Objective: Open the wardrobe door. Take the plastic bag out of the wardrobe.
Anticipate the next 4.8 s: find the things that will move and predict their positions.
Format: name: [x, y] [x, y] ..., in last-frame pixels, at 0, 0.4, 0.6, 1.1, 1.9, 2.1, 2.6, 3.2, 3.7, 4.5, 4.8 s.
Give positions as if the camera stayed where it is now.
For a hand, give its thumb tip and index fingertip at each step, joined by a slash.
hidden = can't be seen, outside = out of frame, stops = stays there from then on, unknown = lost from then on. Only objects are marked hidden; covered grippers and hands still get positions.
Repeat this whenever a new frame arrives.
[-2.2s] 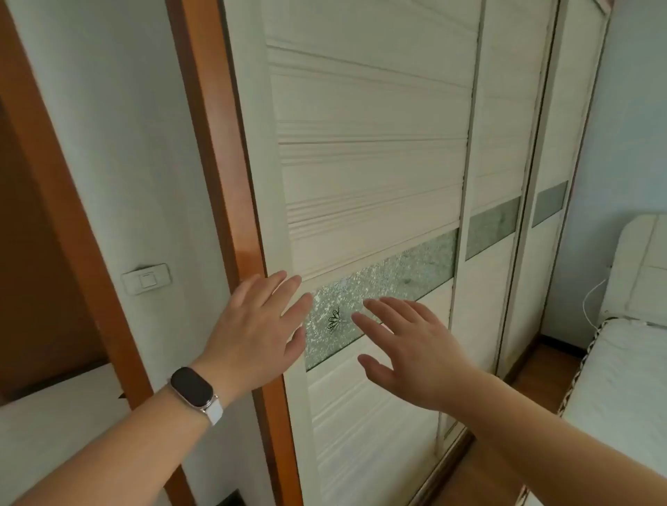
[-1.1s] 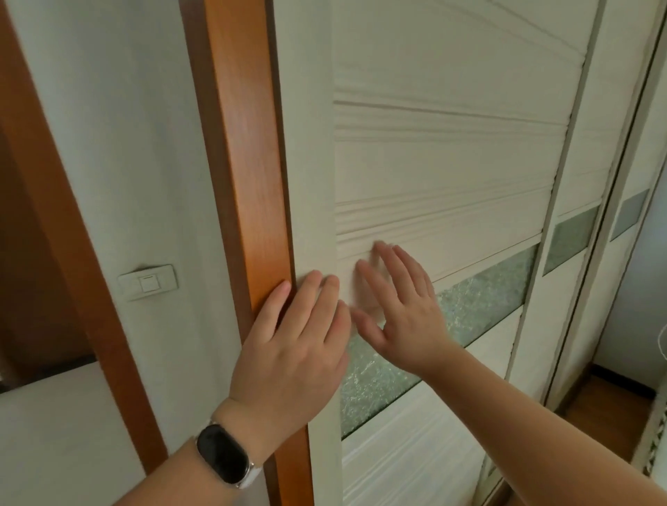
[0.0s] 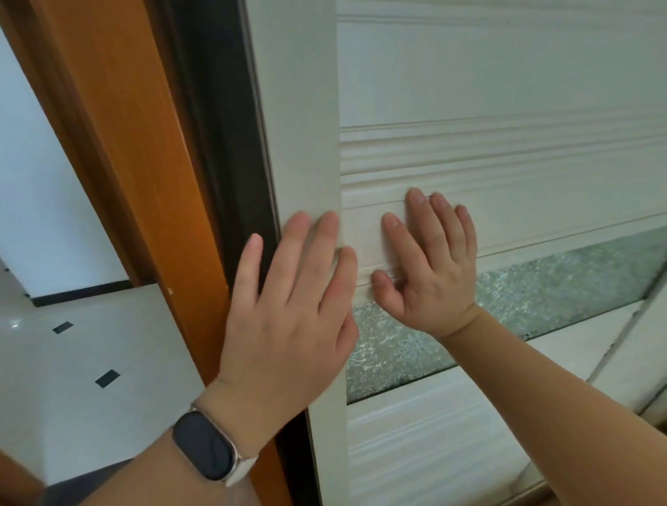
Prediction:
white sliding wardrobe door: [479, 209] [545, 196] [581, 191] [624, 187] outside outside outside outside [511, 460] stops
left hand: [342, 292]/[336, 241] [418, 270]/[422, 231] [456, 262]/[464, 222] [530, 245]/[544, 208] [647, 218]/[656, 193] [663, 215]/[666, 199] outside outside [545, 284]/[548, 265] [395, 362]/[386, 347] [377, 382]/[364, 371]
right hand: [374, 260]/[390, 201] [449, 243]/[468, 190] [485, 233]/[505, 183] [558, 219]/[576, 174] [644, 199]/outside [656, 200]/outside outside outside [600, 281]/[604, 259] [435, 341]/[431, 330] [412, 366]/[407, 356]

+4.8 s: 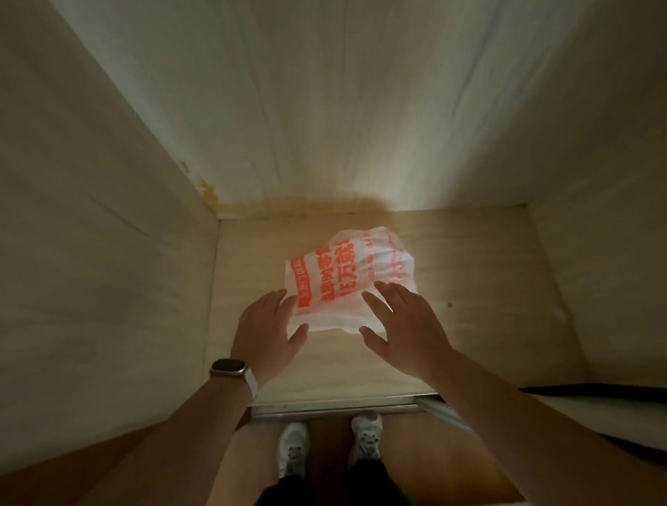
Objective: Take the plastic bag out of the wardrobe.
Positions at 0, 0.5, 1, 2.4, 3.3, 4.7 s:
white plastic bag with red print: [349, 280] [349, 280] [361, 289] [339, 300] [271, 327] outside
left hand: [305, 326]/[294, 299] [310, 337]/[290, 299] [309, 341]/[297, 314] [302, 330]/[297, 307] [146, 456]/[146, 456] unknown
right hand: [363, 328]/[369, 299] [327, 296]/[328, 261] [323, 320]/[328, 287] [319, 324]/[317, 299] [192, 452]/[200, 430] unknown

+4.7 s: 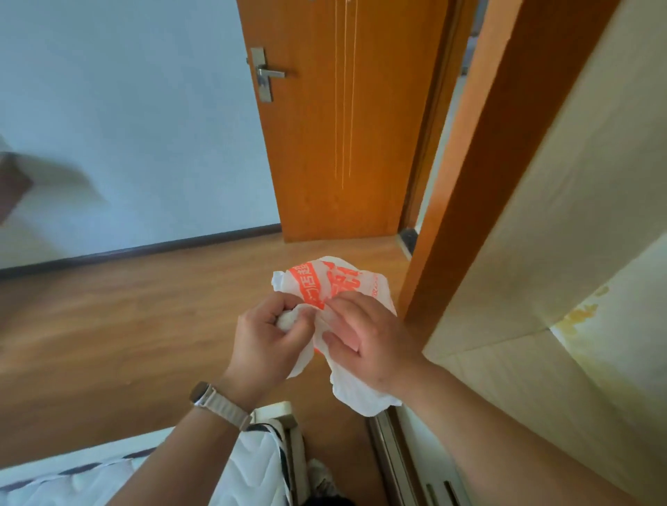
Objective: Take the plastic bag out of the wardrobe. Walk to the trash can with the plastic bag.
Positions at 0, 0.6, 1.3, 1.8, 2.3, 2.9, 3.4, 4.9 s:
white plastic bag with red print: [336, 318] [197, 233] [56, 220] [99, 151] [71, 134] outside outside outside
left hand: [309, 310]/[307, 315] [178, 234]/[177, 239] [39, 214]/[38, 215] [87, 144]/[88, 145] [54, 127]/[54, 131] outside outside outside
right hand: [324, 330]/[326, 301] [200, 250]/[201, 233] [70, 238]/[62, 227] [105, 168]/[91, 160] [76, 149]/[60, 142] outside outside outside

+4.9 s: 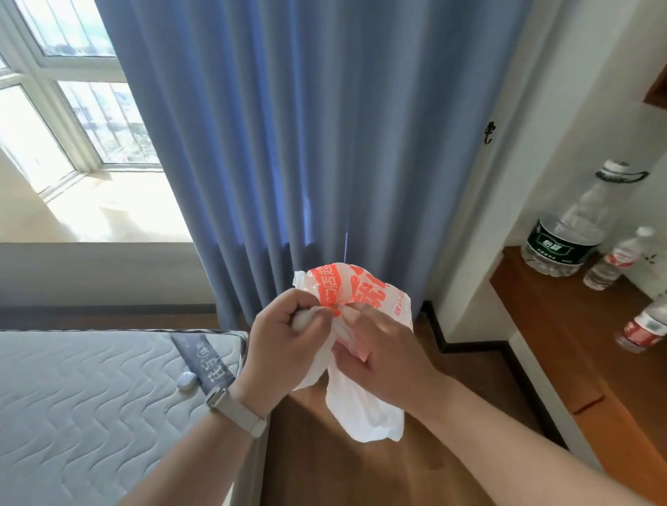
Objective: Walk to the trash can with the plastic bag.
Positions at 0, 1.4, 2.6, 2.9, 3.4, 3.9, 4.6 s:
white plastic bag with red print: [352, 332] [269, 155] [79, 161] [56, 146] [21, 145] outside outside
left hand: [324, 312]/[324, 317] [256, 144]/[255, 147] [60, 148]/[61, 150] [38, 134]/[40, 134] [4, 135]/[6, 137] outside outside
right hand: [332, 343]/[334, 310] [260, 162]/[254, 157] [78, 174]/[63, 161] [53, 157]/[40, 148] [21, 157]/[7, 149] outside outside

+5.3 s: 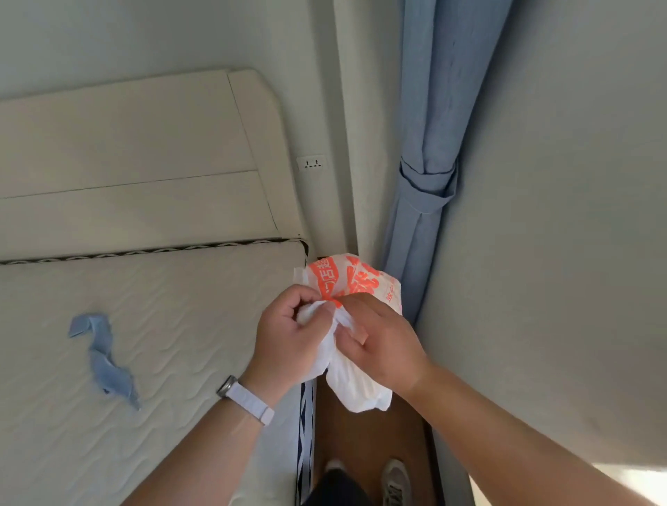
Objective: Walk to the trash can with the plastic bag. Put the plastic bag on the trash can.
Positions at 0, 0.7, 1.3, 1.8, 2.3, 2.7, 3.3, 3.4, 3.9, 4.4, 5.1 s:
white plastic bag with red print: [348, 316] [339, 251] [343, 296] [354, 318] [359, 331] [360, 333] [362, 339] [362, 339] [365, 338] stops
left hand: [327, 307]/[325, 309] [328, 248]/[327, 250] [340, 293]/[338, 294] [355, 316]/[352, 317] [359, 328]/[355, 330] [362, 333]/[359, 332] [360, 333]/[367, 327] [357, 332]/[365, 329] [363, 334]/[361, 335] [361, 323]/[363, 325] [361, 326]/[359, 321]
right hand: [338, 327]/[335, 301] [331, 261]/[334, 252] [341, 303]/[341, 296] [354, 322]/[355, 319] [359, 337]/[358, 336] [364, 340]/[364, 338] [368, 338]/[367, 339] [370, 340]/[370, 340] [380, 341]/[379, 341] [377, 335]/[377, 339] [390, 331]/[392, 332]

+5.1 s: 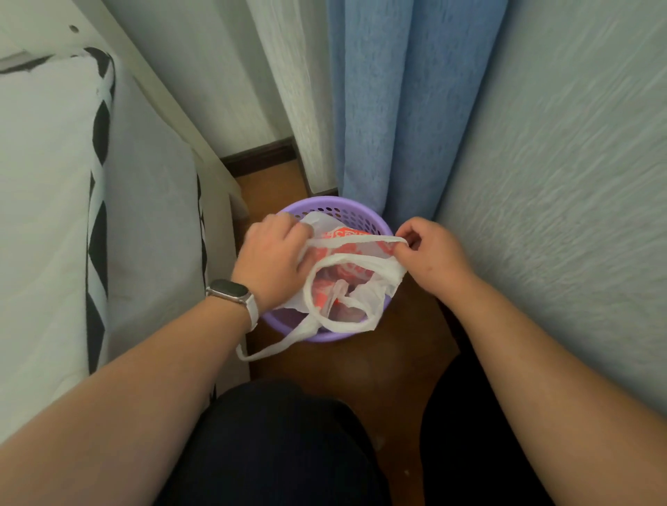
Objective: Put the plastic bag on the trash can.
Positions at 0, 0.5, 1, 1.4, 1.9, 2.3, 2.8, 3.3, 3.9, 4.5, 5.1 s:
white plastic bag with red print: [342, 273] [316, 270] [324, 285] [331, 281] [326, 281] [319, 266] [326, 242] [324, 247] [324, 270] [329, 277] [333, 242]
left hand: [312, 246]/[305, 235] [332, 300]/[341, 293] [311, 316]/[316, 312] [295, 300]/[299, 311] [304, 293]/[308, 299] [300, 285]/[282, 248] [303, 260]/[283, 203] [302, 260]/[282, 205] [313, 333]/[305, 269] [318, 346]/[321, 299] [317, 305]/[324, 291]
right hand: [390, 241]/[397, 243] [337, 295]/[337, 293] [354, 315]/[368, 299] [395, 302]/[395, 298] [374, 284]/[371, 275] [349, 279]/[341, 234] [353, 251]/[355, 198] [351, 246]/[356, 196] [370, 301]/[363, 260] [377, 329]/[364, 266] [368, 292]/[368, 287]

